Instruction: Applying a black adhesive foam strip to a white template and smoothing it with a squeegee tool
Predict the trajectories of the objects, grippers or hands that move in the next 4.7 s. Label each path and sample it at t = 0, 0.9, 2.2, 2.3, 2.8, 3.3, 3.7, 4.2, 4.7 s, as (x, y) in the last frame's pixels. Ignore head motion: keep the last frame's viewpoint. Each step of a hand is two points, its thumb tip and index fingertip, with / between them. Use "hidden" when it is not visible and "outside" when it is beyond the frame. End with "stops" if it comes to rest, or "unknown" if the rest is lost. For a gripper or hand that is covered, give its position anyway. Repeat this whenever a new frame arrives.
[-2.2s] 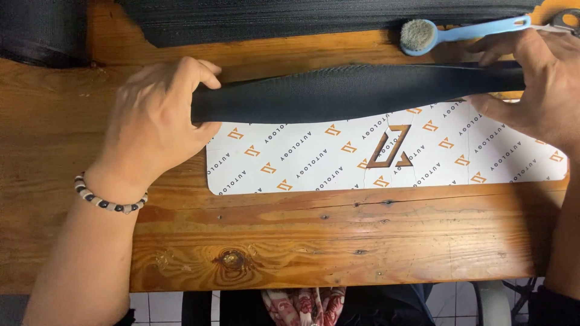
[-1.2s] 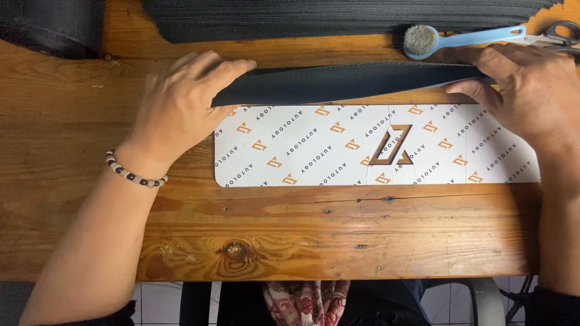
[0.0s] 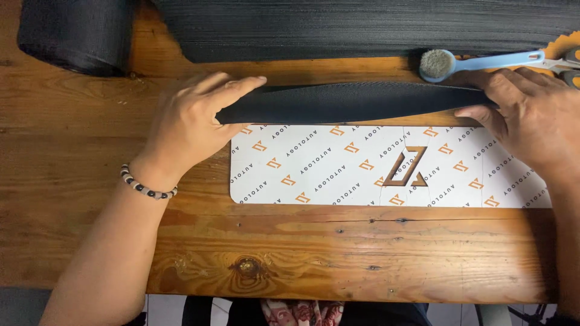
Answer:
black foam strip: (367, 101) (366, 104) (369, 136) (355, 123) (352, 112) (347, 108) stops
white printed template: (401, 166) (401, 166) (422, 178) (409, 166) (425, 127) stops
left hand: (255, 124)/(261, 79) (248, 126)/(264, 82) (255, 157)/(267, 107) (239, 139)/(252, 98) (239, 123)/(241, 99) (249, 129)/(238, 102) stops
right hand: (455, 110)/(463, 75) (457, 115)/(469, 83) (477, 159)/(481, 115) (459, 146)/(465, 104) (456, 122)/(466, 87) (454, 115)/(465, 90) stops

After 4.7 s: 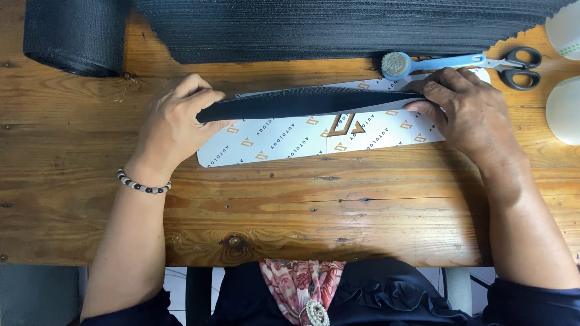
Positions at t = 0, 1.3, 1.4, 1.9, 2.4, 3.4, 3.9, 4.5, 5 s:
black foam strip: (317, 101) (320, 105) (322, 109) (325, 112) (331, 115) (329, 109) (328, 113) (340, 114) (331, 118)
left hand: (232, 123)/(221, 98) (232, 124)/(221, 98) (227, 123)/(221, 95) (232, 132)/(226, 95) (248, 137)/(241, 105) (249, 131)/(248, 92) (241, 161)/(240, 80) (221, 147)/(203, 54) (222, 134)/(220, 77)
right hand: (410, 105)/(421, 89) (410, 111)/(419, 88) (411, 117)/(418, 84) (404, 126)/(418, 92) (401, 119)/(414, 101) (407, 117)/(422, 93) (405, 153)/(413, 68) (451, 102)/(464, 51) (456, 110)/(452, 73)

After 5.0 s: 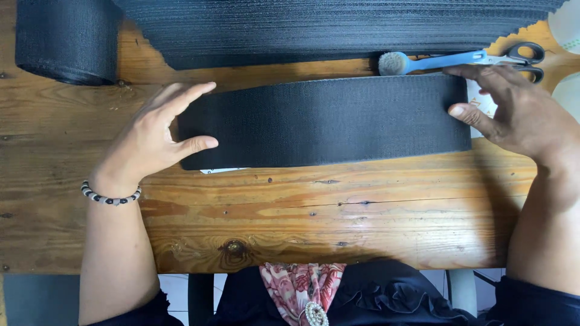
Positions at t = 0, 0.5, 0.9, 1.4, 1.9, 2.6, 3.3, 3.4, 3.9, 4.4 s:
black foam strip: (326, 122) (324, 125) (316, 123) (316, 111) (327, 97) (326, 100) (323, 96) (325, 95) (329, 104) (328, 110)
black-handled scissors: (503, 61) (503, 61) (503, 61) (503, 61) (503, 46) stops
left hand: (216, 142)/(212, 84) (203, 132)/(194, 101) (192, 116)/(172, 100) (178, 113)/(168, 84) (177, 95)/(159, 86) (164, 94)/(154, 82) (161, 94)/(158, 79) (164, 96)/(164, 80) (154, 124)/(181, 114) (194, 123)/(195, 102)
right hand: (455, 111)/(450, 72) (463, 114)/(474, 84) (462, 109)/(469, 100) (460, 87)/(463, 78) (475, 81)/(485, 66) (484, 82)/(488, 69) (481, 83)/(483, 70) (485, 81)/(486, 67) (486, 85)/(481, 80) (485, 79)/(476, 77)

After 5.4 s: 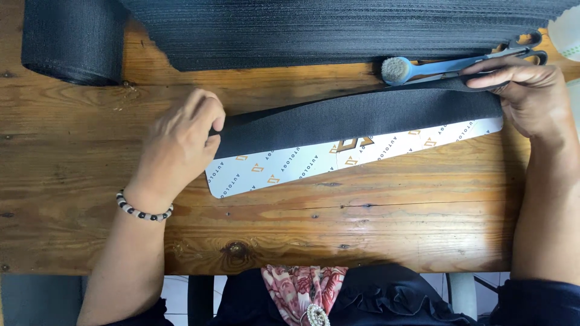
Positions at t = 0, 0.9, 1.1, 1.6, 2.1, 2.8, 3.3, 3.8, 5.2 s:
black foam strip: (337, 118) (338, 119) (338, 119) (329, 122) (333, 126) (334, 127) (328, 125) stops
left hand: (206, 131)/(211, 126) (247, 165)/(231, 124) (244, 159)/(236, 118) (239, 141)/(269, 108) (240, 136)/(275, 113) (257, 149)/(291, 110) (324, 158)/(328, 108) (323, 155)/(327, 108) (310, 140)/(312, 94)
right hand: (487, 85)/(475, 83) (474, 89)/(470, 79) (473, 91)/(466, 84) (461, 112)/(455, 98) (386, 137)/(382, 97) (360, 162)/(353, 116) (353, 153)/(346, 114) (354, 150)/(344, 117) (397, 147)/(378, 107)

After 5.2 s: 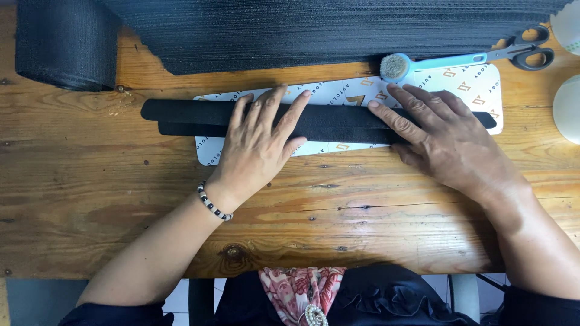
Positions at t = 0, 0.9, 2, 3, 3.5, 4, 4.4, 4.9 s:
black foam strip: (322, 123) (302, 116) stops
left hand: (306, 139)/(306, 92) (297, 130)/(290, 89) (262, 138)/(246, 90) (233, 148)/(208, 94) (232, 149)/(207, 96) (204, 140)/(184, 90) (172, 122)/(162, 96) (154, 110)/(139, 101)
right hand: (395, 145)/(374, 105) (404, 143)/(385, 104) (403, 147)/(398, 92) (411, 146)/(404, 93) (412, 145)/(403, 93) (417, 134)/(411, 84) (426, 130)/(429, 72) (464, 91)/(478, 76)

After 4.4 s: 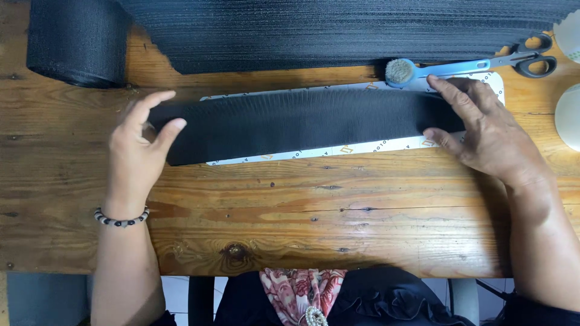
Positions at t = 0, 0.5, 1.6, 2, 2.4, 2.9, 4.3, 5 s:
black foam strip: (313, 120) (312, 119) (315, 119) (316, 121) (333, 111) (332, 112) (330, 133) (334, 129)
left hand: (180, 122)/(171, 97) (162, 110)/(148, 101) (165, 115)/(154, 97) (171, 117)/(159, 101) (212, 178)/(200, 102) (218, 168)/(207, 106) (192, 141)/(189, 132) (225, 151)/(210, 123)
right hand: (429, 135)/(433, 79) (467, 99)/(481, 84) (476, 112)/(478, 105) (469, 110)/(484, 89) (495, 89)/(495, 77) (496, 90)/(493, 80) (457, 141)/(462, 105) (443, 131)/(447, 98)

